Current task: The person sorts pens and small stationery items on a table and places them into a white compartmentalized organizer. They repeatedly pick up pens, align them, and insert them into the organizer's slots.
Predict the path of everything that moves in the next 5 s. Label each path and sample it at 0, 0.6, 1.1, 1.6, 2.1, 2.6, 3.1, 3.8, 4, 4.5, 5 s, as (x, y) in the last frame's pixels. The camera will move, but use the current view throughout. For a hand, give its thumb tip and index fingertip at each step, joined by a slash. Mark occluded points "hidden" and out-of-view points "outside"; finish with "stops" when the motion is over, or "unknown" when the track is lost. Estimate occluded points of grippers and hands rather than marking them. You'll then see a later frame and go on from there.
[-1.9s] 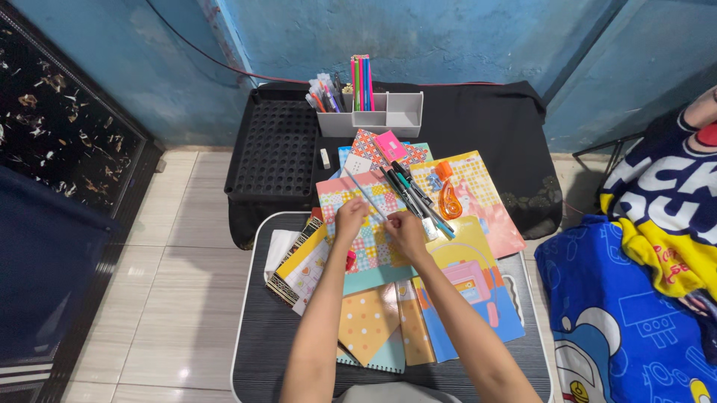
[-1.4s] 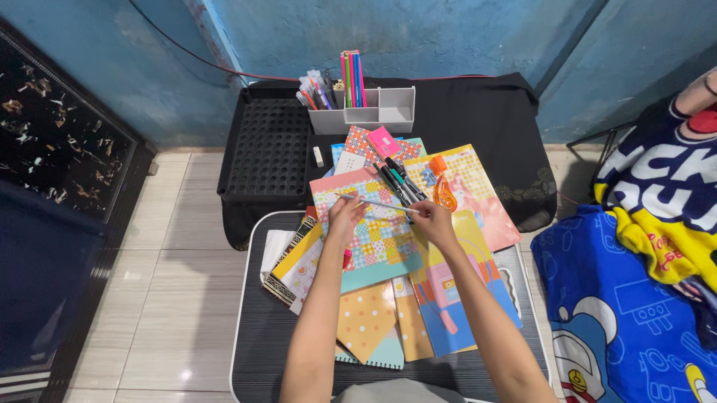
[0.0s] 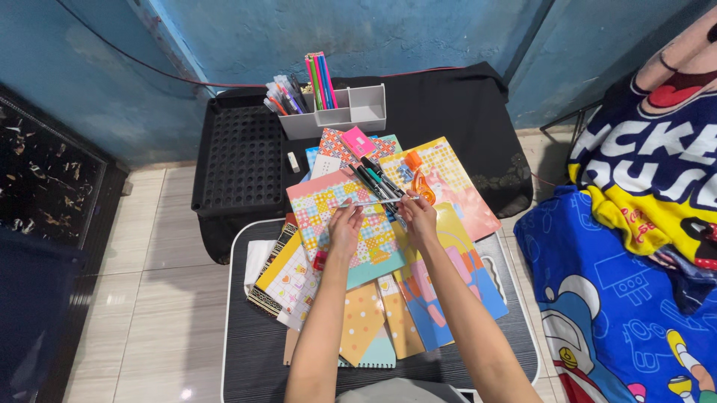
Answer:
light blue-grey pencil: (379, 203) (371, 203) (355, 209) (352, 202) (363, 170) (335, 83) (321, 72) (318, 74) (319, 71) (319, 71) hidden
left hand: (351, 207)/(351, 202) (334, 201)/(335, 200) (324, 194)/(325, 192) (341, 195)/(345, 191) (355, 206)/(357, 197) (330, 116)/(328, 106) (320, 106)/(319, 94) (321, 102)/(317, 91) (319, 96)/(314, 84) (326, 106)/(322, 93) (354, 140)/(352, 128)
right hand: (405, 199)/(407, 191) (406, 203)/(402, 197) (383, 215)/(378, 213) (359, 211)/(355, 202) (367, 168)/(364, 162) (341, 70)/(343, 63) (324, 61)/(327, 55) (323, 76)/(328, 71) (326, 79)/(337, 68) (338, 92)/(345, 78) (364, 142)/(371, 128)

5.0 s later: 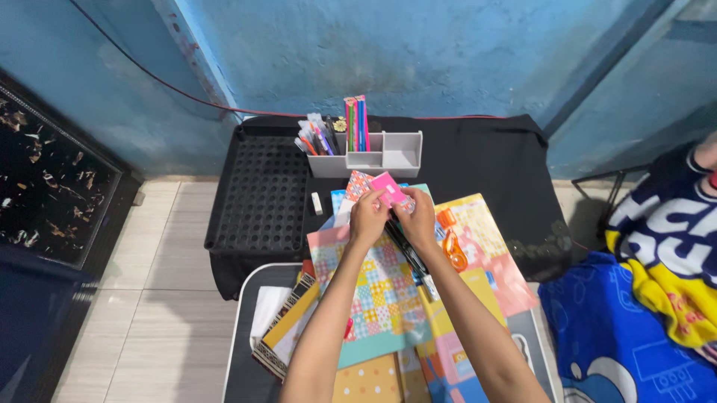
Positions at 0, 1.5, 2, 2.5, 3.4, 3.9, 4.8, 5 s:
black pencil: hidden (386, 245) (369, 257) (388, 270) (383, 269) (376, 274) (393, 272) (409, 254)
left hand: (385, 201)/(384, 188) (367, 227)/(364, 214) (346, 255)/(332, 256) (363, 274)/(359, 268) (356, 275)/(355, 265) (341, 259)/(344, 249) (368, 274)/(372, 266) (380, 285)/(387, 289)
right hand: (394, 205)/(404, 191) (405, 273)/(409, 267) (407, 265)/(405, 260) (396, 275)/(396, 267) (427, 273)/(424, 266) (412, 294)/(407, 286) (394, 281)/(390, 274) (404, 271)/(403, 265)

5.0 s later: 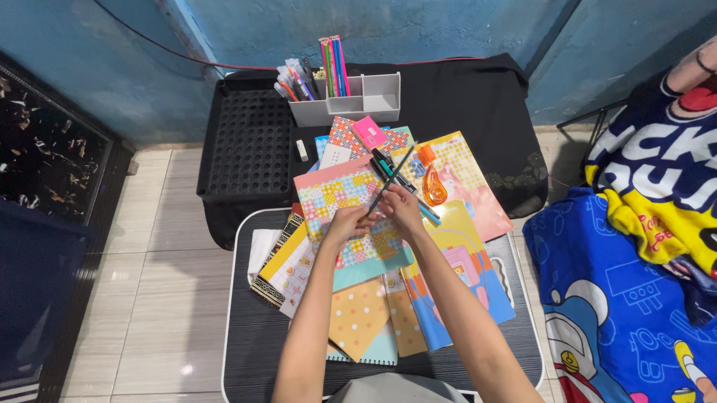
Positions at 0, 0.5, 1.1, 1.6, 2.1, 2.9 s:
black pencil: (391, 179) (387, 173) (362, 66) (344, 56) (335, 62) hidden
left hand: (365, 209)/(371, 213) (359, 206)/(360, 202) (346, 103)/(346, 91) (337, 93)/(336, 81) (334, 91)/(332, 80) (346, 118)/(345, 111)
right hand: (386, 193)/(385, 189) (397, 169)/(396, 163) (371, 50)/(375, 43) (345, 44)/(348, 37) (336, 56)/(341, 51) (365, 99)/(368, 94)

